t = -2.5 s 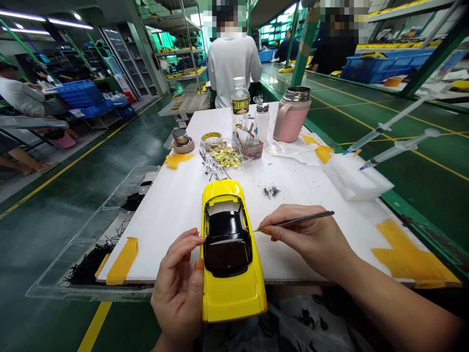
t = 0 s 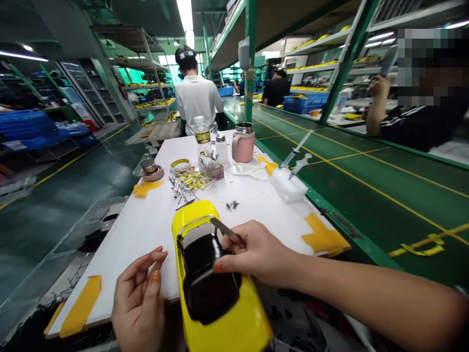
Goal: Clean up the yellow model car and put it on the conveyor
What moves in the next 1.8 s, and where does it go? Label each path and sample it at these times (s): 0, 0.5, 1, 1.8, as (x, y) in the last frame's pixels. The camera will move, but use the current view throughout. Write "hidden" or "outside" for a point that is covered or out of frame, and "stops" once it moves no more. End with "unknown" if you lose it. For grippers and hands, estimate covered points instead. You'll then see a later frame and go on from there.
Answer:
yellow model car: (213, 277) (380, 227) outside hidden
metal tweezers: (234, 237) (370, 204) outside (257, 213)

